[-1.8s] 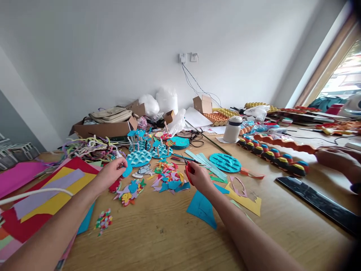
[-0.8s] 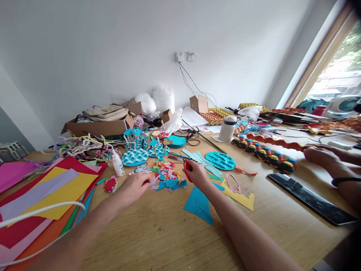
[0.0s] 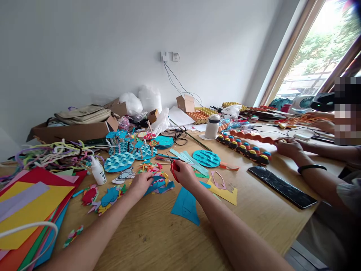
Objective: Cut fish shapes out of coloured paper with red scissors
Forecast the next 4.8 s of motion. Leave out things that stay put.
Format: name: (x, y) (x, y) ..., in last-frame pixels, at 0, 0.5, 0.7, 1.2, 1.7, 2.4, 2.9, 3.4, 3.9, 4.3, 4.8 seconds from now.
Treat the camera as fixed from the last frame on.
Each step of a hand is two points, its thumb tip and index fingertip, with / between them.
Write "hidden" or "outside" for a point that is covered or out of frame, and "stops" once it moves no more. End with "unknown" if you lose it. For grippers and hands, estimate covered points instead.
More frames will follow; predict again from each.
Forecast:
red-handled scissors: (174, 169) (176, 167) (177, 167) (189, 168) (197, 176) (199, 180) (194, 197) (183, 205) (185, 205) (210, 184) (192, 171)
blue paper sheet with fish outlines: (186, 205) (186, 205) (186, 205) (186, 205) (186, 205) (188, 197) (182, 209) (171, 214) (172, 216) (154, 189) (148, 166)
left hand: (157, 181)/(157, 176) (160, 182)/(163, 176) (172, 203)/(176, 196) (183, 209)/(180, 198) (184, 213)/(180, 198) (181, 204)/(181, 193) (175, 231)/(175, 204) (165, 237)/(171, 212) (166, 230)/(174, 225) (157, 190)/(167, 180) (162, 179)/(173, 168)
right hand: (172, 168)/(173, 171) (175, 165)/(175, 168) (175, 164)/(176, 167) (187, 168)/(188, 165) (197, 178)/(197, 174) (199, 178)/(201, 178) (196, 197)/(195, 196) (189, 218)/(181, 204) (192, 214)/(181, 198) (194, 187)/(200, 176) (180, 168)/(181, 170)

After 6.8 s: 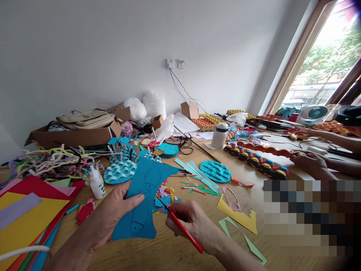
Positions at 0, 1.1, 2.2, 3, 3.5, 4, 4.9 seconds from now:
red-handled scissors: (179, 224) (201, 186) (173, 226) stops
blue paper sheet with fish outlines: (143, 199) (164, 180) (143, 181) (146, 186) stops
left hand: (151, 196)/(153, 180) (143, 184)/(145, 183) (150, 186)/(150, 187) (152, 206)/(150, 189) (153, 207)/(151, 191) (152, 208)/(151, 192) (157, 206)/(154, 192)
right hand: (168, 223)/(177, 229) (188, 183)/(190, 183) (155, 221)/(163, 230) (158, 212)/(159, 231) (157, 211)/(159, 230) (159, 213)/(163, 231) (162, 211)/(158, 231)

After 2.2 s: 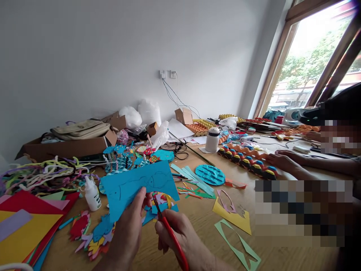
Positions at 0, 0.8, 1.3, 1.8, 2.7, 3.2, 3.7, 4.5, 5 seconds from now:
blue paper sheet with fish outlines: (138, 188) (142, 193) (143, 194) (142, 195) (143, 195) (143, 196) (143, 197) (141, 194) (143, 192)
left hand: (145, 192)/(146, 193) (149, 213)/(146, 196) (150, 214)/(147, 198) (149, 215)/(147, 198) (153, 212)/(150, 198) (152, 211)/(150, 199) (149, 203)/(150, 195) (147, 200)/(148, 198) (151, 193)/(150, 202)
right hand: (151, 226)/(159, 235) (153, 216)/(156, 237) (152, 216)/(156, 236) (154, 217)/(159, 237) (157, 215)/(155, 237) (158, 217)/(153, 238) (157, 216)/(155, 237) (158, 216)/(157, 245) (159, 216)/(160, 239)

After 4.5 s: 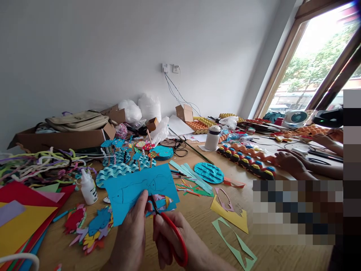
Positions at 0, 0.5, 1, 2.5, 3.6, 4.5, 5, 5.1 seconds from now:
red-handled scissors: (169, 226) (170, 223) (170, 220) (170, 222) (170, 224) (169, 228) (176, 216) (177, 214)
blue paper sheet with fish outlines: (140, 190) (142, 188) (142, 187) (146, 190) hidden (148, 196) (158, 186) (158, 184)
left hand: (145, 197)/(147, 195) (151, 189)/(149, 198) (151, 187)/(152, 187) (153, 193)/(148, 199) unknown
right hand: (157, 214)/(155, 242) (158, 213)/(158, 236) (159, 210)/(159, 236) (160, 212)/(157, 235) (161, 210)/(156, 233) (159, 212)/(154, 236) (165, 203)/(165, 222) (167, 201)/(166, 219)

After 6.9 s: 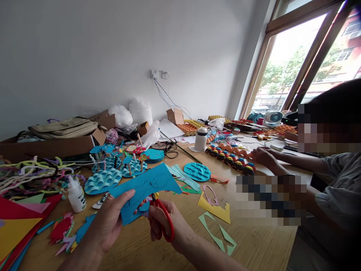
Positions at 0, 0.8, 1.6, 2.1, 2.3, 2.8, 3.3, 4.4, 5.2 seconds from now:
red-handled scissors: (164, 214) (164, 212) (173, 214) (187, 245) (188, 248) (184, 250) (189, 249) (170, 181) (159, 195)
blue paper sheet with fish outlines: (144, 188) (146, 191) (153, 197) (158, 213) (156, 220) (159, 231) (163, 231) (144, 182) (131, 189)
left hand: (140, 191)/(138, 192) (144, 192)/(143, 194) (147, 195)/(147, 201) (155, 208)/(152, 219) (154, 214)/(152, 222) (155, 228)/(150, 230) (164, 228)/(158, 228) (127, 186)/(137, 191) (142, 198)/(133, 210)
right hand: (148, 205)/(151, 219) (153, 196)/(152, 215) (161, 199)/(158, 221) (177, 223)/(174, 252) (178, 228)/(176, 258) (177, 228)/(169, 257) (181, 230)/(178, 250) (157, 187)/(161, 181) (145, 197)/(151, 194)

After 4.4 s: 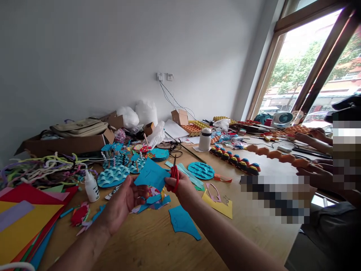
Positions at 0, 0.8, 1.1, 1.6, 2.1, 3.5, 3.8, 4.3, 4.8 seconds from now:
red-handled scissors: (175, 175) (165, 187) (158, 204) (155, 207) stops
blue paper sheet with fish outlines: (152, 175) (141, 181) (125, 175) (127, 179) (127, 180) (127, 177) (127, 175) stops
left hand: (138, 177)/(146, 183) (150, 189)/(143, 199) (139, 181)/(134, 185) (142, 182)/(140, 184) (142, 182)/(140, 184) (141, 183)/(138, 189) (142, 181)/(139, 183) (142, 181)/(140, 182) (144, 182)/(143, 183)
right hand: (164, 180)/(167, 175) (153, 188)/(158, 186) (146, 193)/(151, 207) (144, 195)/(149, 213) (144, 194)/(148, 212) (145, 196)/(148, 214) stops

